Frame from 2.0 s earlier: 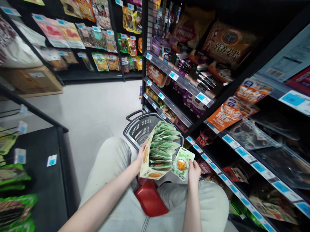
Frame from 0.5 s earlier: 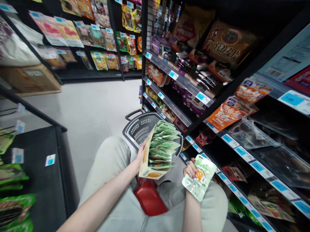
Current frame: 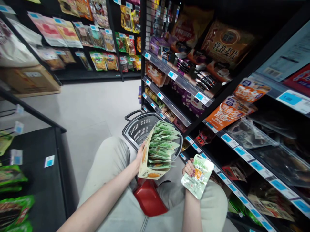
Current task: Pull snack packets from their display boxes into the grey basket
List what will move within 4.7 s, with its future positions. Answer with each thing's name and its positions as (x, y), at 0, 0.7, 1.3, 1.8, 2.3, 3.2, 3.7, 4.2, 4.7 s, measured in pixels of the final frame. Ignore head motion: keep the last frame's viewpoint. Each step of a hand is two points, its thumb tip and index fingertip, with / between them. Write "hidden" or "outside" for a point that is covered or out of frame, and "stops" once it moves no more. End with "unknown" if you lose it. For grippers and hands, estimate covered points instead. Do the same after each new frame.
light green snack packet: (198, 176) (196, 174) (195, 174) (188, 170) (172, 152) hidden hidden hidden hidden
light green snack packet: hidden hidden hidden hidden hidden (166, 160) (200, 180) (194, 177) (193, 175)
right hand: (198, 164)/(195, 163) (194, 163)/(194, 162) (195, 163)/(192, 162) (187, 161)/(185, 162) (176, 155)/(176, 155) (172, 162)/(171, 163) (205, 165)/(196, 161) (198, 163)/(188, 162) (195, 161)/(189, 162)

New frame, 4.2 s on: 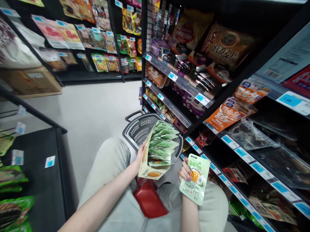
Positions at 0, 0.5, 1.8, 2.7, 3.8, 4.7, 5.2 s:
light green snack packet: (195, 179) (194, 177) (196, 181) (196, 180) (196, 180) (195, 179) (183, 167)
right hand: (199, 164)/(189, 163) (195, 162)/(189, 163) (199, 169)/(189, 169) (194, 166)/(190, 169) (195, 166)/(190, 168) (194, 164)/(189, 168) (190, 162)/(191, 162)

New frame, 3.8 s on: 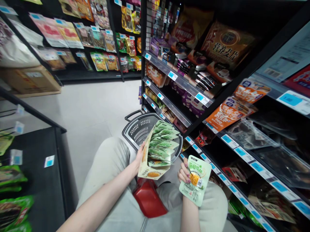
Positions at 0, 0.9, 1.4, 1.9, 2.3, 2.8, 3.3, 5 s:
light green snack packet: (195, 180) (195, 179) (183, 166) hidden hidden hidden hidden hidden
light green snack packet: hidden hidden hidden hidden hidden (175, 161) (185, 160) (174, 175)
right hand: (195, 166)/(189, 167) (193, 164)/(189, 167) (190, 161)/(191, 162) unknown

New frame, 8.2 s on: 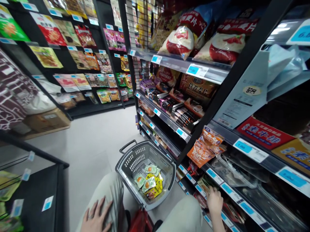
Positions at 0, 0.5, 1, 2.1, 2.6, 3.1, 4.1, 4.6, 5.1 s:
light green snack packet: hidden (209, 189) (154, 218) (164, 187) (145, 190) stops
light green snack packet: hidden hidden hidden hidden hidden hidden (188, 197) (154, 205) outside
right hand: (209, 191)/(209, 189) (215, 195)/(215, 194) (175, 201)/(175, 202) (171, 191)/(174, 192) (175, 187)/(173, 184) (209, 192)/(206, 189) (203, 191)/(207, 189) (169, 189)/(170, 183) (184, 190)/(185, 201)

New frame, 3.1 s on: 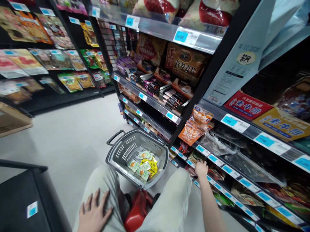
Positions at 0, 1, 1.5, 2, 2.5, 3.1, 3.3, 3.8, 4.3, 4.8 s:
light green snack packet: hidden (182, 171) (153, 184) (190, 200) (165, 193) (151, 171) (154, 176) (161, 167) (141, 173) (141, 173)
right hand: (198, 163)/(196, 161) (195, 164)/(198, 162) (165, 168)/(165, 163) (179, 166)/(181, 175) (168, 163)/(168, 167) (166, 171)/(163, 170) (165, 167)/(165, 167) (171, 159)/(173, 160) (157, 173)/(155, 171) (200, 165)/(197, 162)

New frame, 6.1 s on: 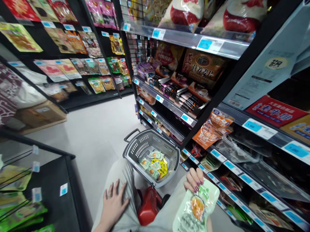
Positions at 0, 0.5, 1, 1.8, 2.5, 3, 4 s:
light green snack packet: (196, 208) (196, 205) (172, 185) (164, 165) (153, 171) stops
left hand: (126, 197)/(125, 183) (125, 197)/(125, 183) (126, 197)/(125, 183) (125, 197)/(126, 182) (126, 198)/(125, 183) (126, 198)/(124, 184) (148, 199)/(160, 195)
right hand: (202, 173)/(201, 183) (203, 175)/(201, 181) (181, 175)/(184, 176) (171, 173)/(173, 169) (210, 166)/(208, 164) (216, 167)/(215, 165) (176, 175)/(178, 170)

